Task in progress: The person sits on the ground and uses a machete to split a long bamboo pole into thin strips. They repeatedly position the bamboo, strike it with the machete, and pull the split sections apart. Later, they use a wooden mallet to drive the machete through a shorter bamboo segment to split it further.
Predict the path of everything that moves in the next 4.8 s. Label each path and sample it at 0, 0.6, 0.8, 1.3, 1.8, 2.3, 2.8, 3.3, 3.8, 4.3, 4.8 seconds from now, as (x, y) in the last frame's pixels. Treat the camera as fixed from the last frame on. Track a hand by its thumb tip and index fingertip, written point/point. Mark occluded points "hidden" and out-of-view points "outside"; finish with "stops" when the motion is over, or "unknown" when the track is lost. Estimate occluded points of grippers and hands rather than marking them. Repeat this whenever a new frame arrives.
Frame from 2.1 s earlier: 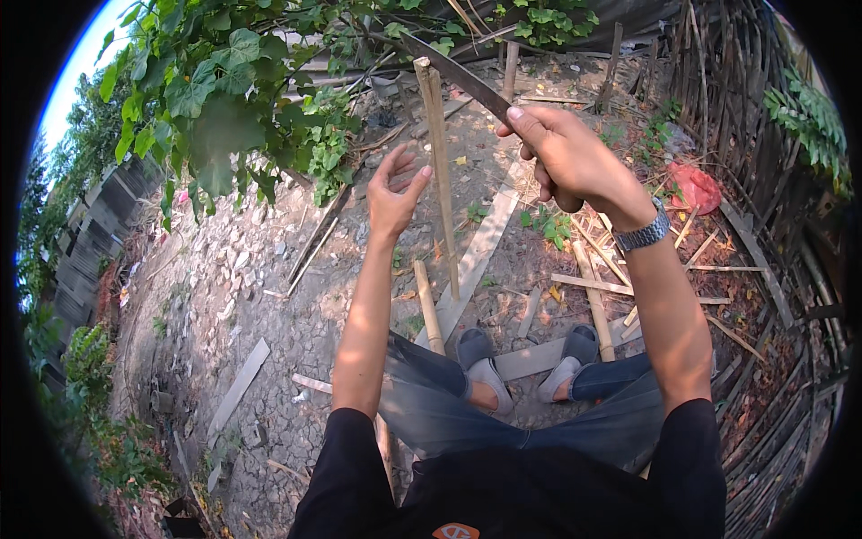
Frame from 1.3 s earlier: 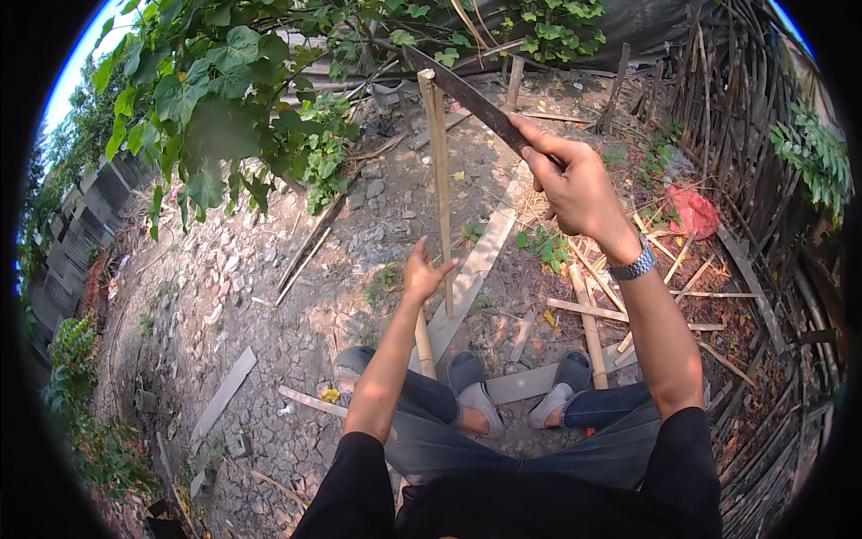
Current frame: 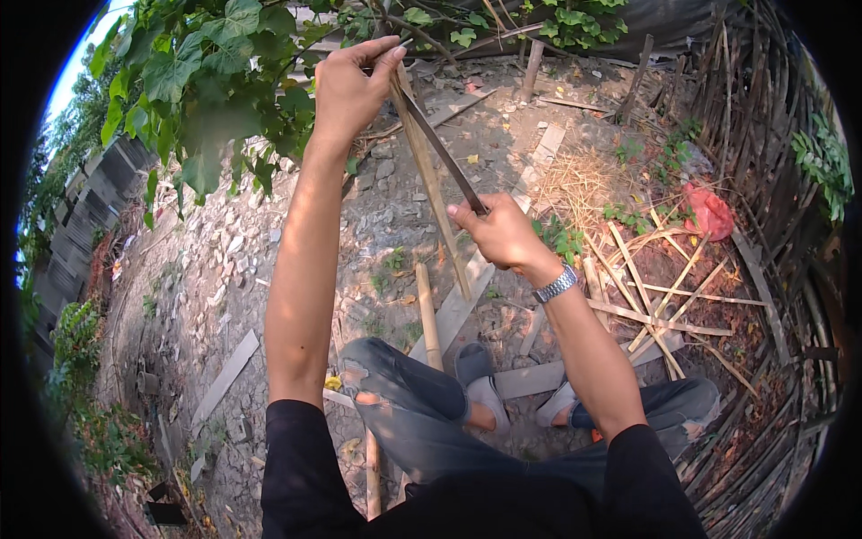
machete: (442, 151) (436, 169) (403, 160) (431, 182) (433, 210) (437, 164) (460, 177) (475, 193) (477, 137) (523, 161) (606, 54)
long split bamboo strip: (431, 182) (435, 163) (409, 150) (433, 163) (422, 194) (427, 160) (444, 140) (467, 144) (463, 149) (514, 157) (499, 125)
left hand: (402, 52)/(392, 39) (394, 71)/(403, 52) (365, 70)/(373, 52) (395, 67)/(396, 51) (389, 96)/(399, 82) (387, 58)/(381, 47) (424, 44)/(418, 34) (467, 49)/(469, 43) (410, 51)/(377, 25) (372, 254)/(360, 235) (372, 285)/(362, 271)
right hand: (452, 212)/(463, 227) (436, 249)/(429, 264) (408, 227)/(408, 248) (458, 216)/(464, 257) (465, 254)/(456, 305) (457, 193)/(477, 244) (475, 202)/(482, 242) (498, 228)/(485, 272) (510, 172)/(513, 180) (543, 193)/(551, 215) (612, 86)/(612, 130)

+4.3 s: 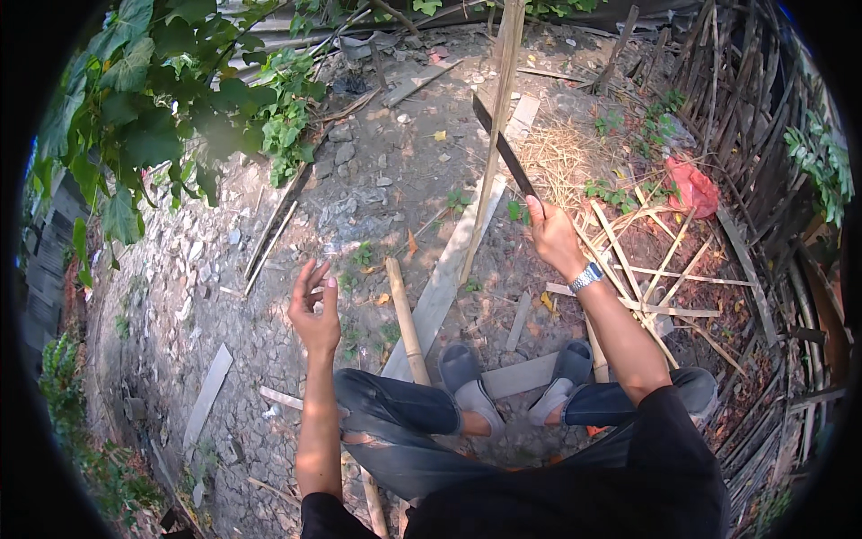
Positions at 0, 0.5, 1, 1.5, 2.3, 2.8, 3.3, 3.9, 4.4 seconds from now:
machete: (506, 152) (645, 33) (565, 54) (438, 176) (466, 241) (461, 202) (444, 182) (423, 258) (427, 272)
long split bamboo strip: (494, 148) (485, 117) (451, 161) (422, 158) (421, 193) (392, 172) (378, 186) (363, 203) (385, 211)
left hand: (331, 278)/(313, 256) (336, 310)/(322, 293) (332, 311)/(320, 295) (336, 300)/(325, 283) (358, 58)/(377, 69) outside unknown
right hand: (532, 193)/(540, 217) (653, 79)/(640, 132) (581, 71)/(585, 118) (470, 208)/(478, 220) (498, 266)/(515, 285) (525, 219)/(527, 213) (500, 220)/(498, 215) (446, 300)/(447, 269) (438, 339)/(456, 337)

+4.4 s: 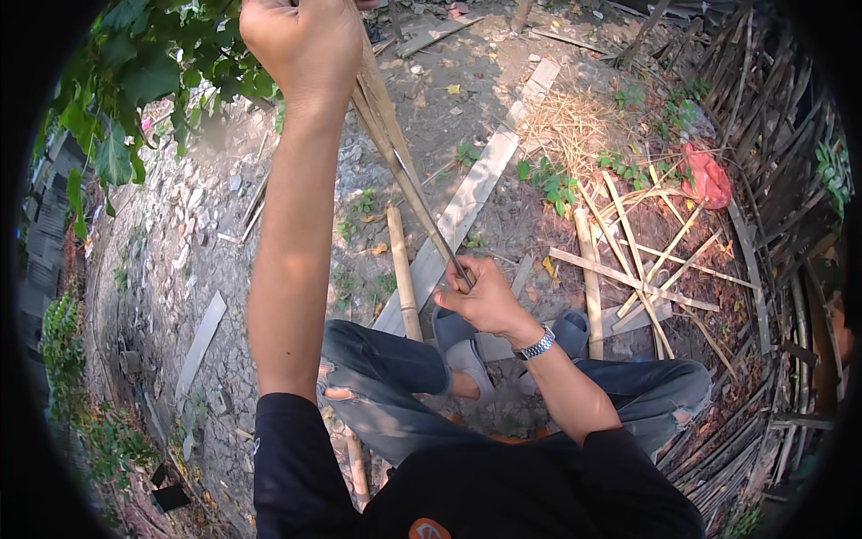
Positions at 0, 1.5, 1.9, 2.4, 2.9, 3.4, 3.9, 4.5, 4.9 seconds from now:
machete: (431, 218) (414, 192) (418, 210) (417, 211) (418, 218) (424, 245) (433, 235) (409, 209) (411, 226)
long split bamboo strip: (391, 141) (396, 127) (378, 118) (391, 126) (381, 117) (388, 121) (408, 133) (381, 105) (357, 132)
right hand: (436, 290)/(456, 290) (421, 267)/(427, 273) (438, 259)/(442, 263) (425, 268)/(434, 281) (416, 257)/(422, 272) (439, 269)/(446, 295) (451, 272)/(441, 314) (420, 234)/(436, 274) (432, 266)/(432, 299)

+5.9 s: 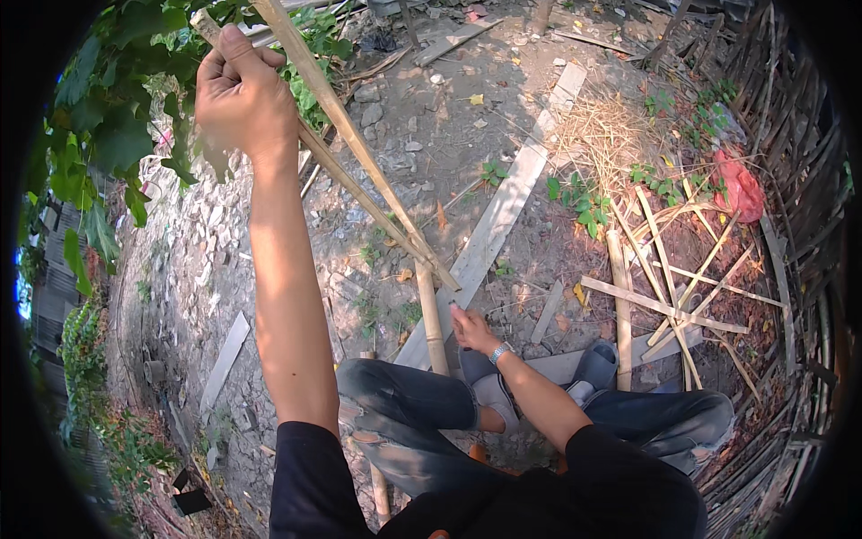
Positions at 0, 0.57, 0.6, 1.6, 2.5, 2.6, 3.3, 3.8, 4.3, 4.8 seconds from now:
machete: (442, 286) (419, 278) (416, 283) (448, 301) (446, 284) (433, 274) (451, 306) (434, 277) (416, 259) (404, 254)
long split bamboo strip: (350, 178) (327, 194) (324, 185) (317, 243) (301, 217) (304, 225) (302, 264) (285, 280) (294, 335) (302, 299)
left hand: (232, 35)/(251, 45) (193, 68)/(209, 82) (197, 63)/(212, 76) (147, 159)/(160, 164) (149, 118)/(165, 128) (141, 125)/(160, 133) (146, 140)/(191, 142) (199, 97)/(263, 101) (372, 113)/(286, 144) (364, 96)/(289, 128)
right hand: (451, 307)/(456, 331) (426, 286)/(428, 321) (422, 289)/(428, 320) (456, 316)/(455, 345) (462, 295)/(455, 318) (452, 290)/(448, 318) (455, 313)/(463, 330) (443, 284)/(467, 297) (439, 272)/(449, 265) (432, 274)/(447, 265)

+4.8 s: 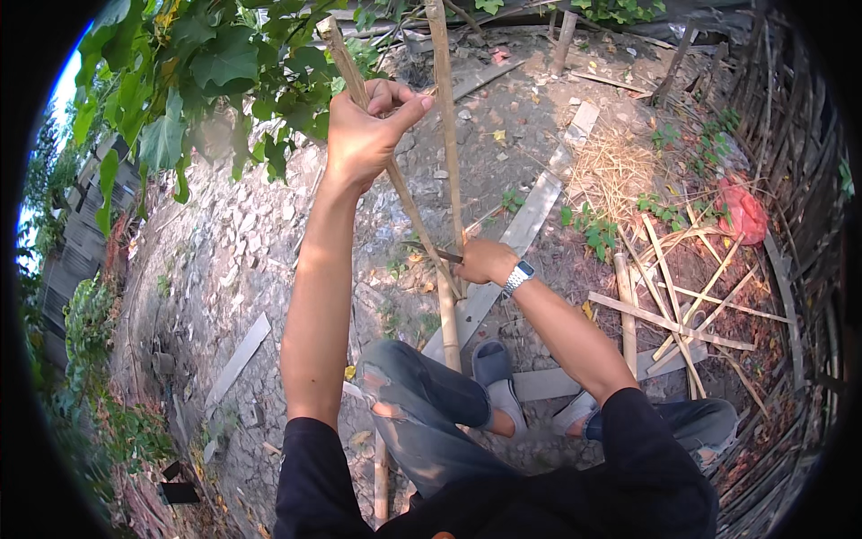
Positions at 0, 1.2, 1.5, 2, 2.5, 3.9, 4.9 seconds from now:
machete: (436, 252) (475, 317) (491, 328) (519, 367) (556, 388) (768, 362) (681, 342)
long split bamboo strip: (400, 186) (363, 198) (347, 211) (407, 165) (680, 203) (701, 262) (701, 262)
thick round bamboo pole: (448, 318) (448, 318) (448, 318) (448, 318) (448, 318) (459, 339) (317, 247)
left hand: (430, 102)/(378, 115) (341, 102)/(335, 124) (304, 119)/(305, 122) (257, 98)/(263, 102) (659, 188)/(616, 194) (475, 415)/(462, 408) (297, 390)/(300, 346)
right hand: (460, 271)/(473, 266) (488, 326)/(487, 348) (500, 342)/(500, 360) (530, 368)/(540, 386) (553, 395)/(560, 413) (743, 442)/(739, 416) (663, 408)/(662, 393)

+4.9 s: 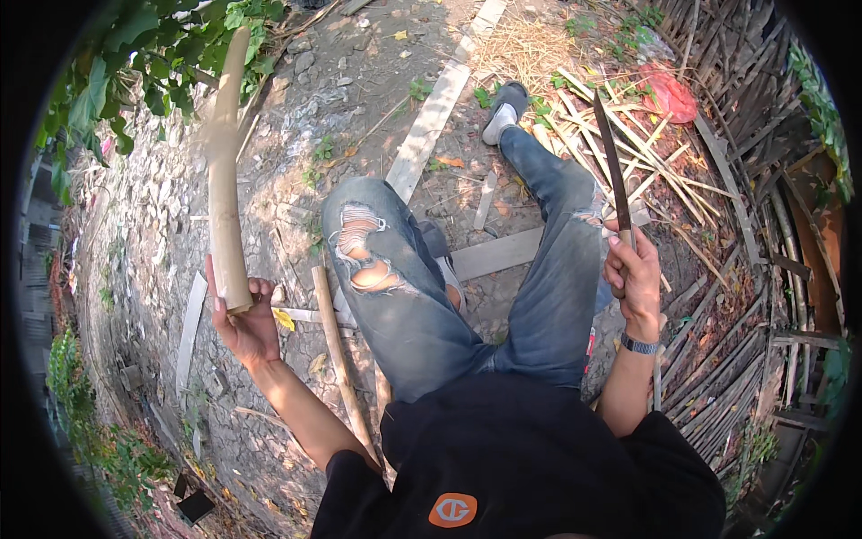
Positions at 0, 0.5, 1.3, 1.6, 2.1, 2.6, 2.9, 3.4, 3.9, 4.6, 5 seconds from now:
machete: (614, 168) (619, 188) (421, 260) (415, 273) (413, 280) (424, 241) (514, 169) (457, 195) (526, 152) (470, 114) (436, 132)
thick round bamboo pole: (224, 168) (129, 143) (316, 158) (288, 173) (279, 176) (315, 168) (354, 181) (413, 261) (424, 220) (422, 190) (427, 191)
flat grey plank: (501, 253) (501, 253) (501, 254) (484, 263) (489, 251) (488, 232) stops
left hand: (218, 300)/(217, 258) (146, 314)/(140, 224) (324, 227)/(328, 211) (311, 231)/(319, 218) (306, 232)/(317, 218) (319, 227)/(324, 211) (293, 238)/(290, 214) (409, 226)/(375, 197) (423, 169)/(367, 148) (439, 146)/(388, 119) (449, 155)/(411, 127)
right hand: (614, 239)/(608, 227) (596, 257)/(599, 252) (457, 287)/(456, 264) (455, 294)/(451, 273) (451, 282)/(448, 262) (462, 254)/(469, 243) (500, 215)/(512, 209) (454, 270)/(462, 244) (512, 230)/(508, 217) (511, 226)/(510, 154) (488, 235)/(475, 161)

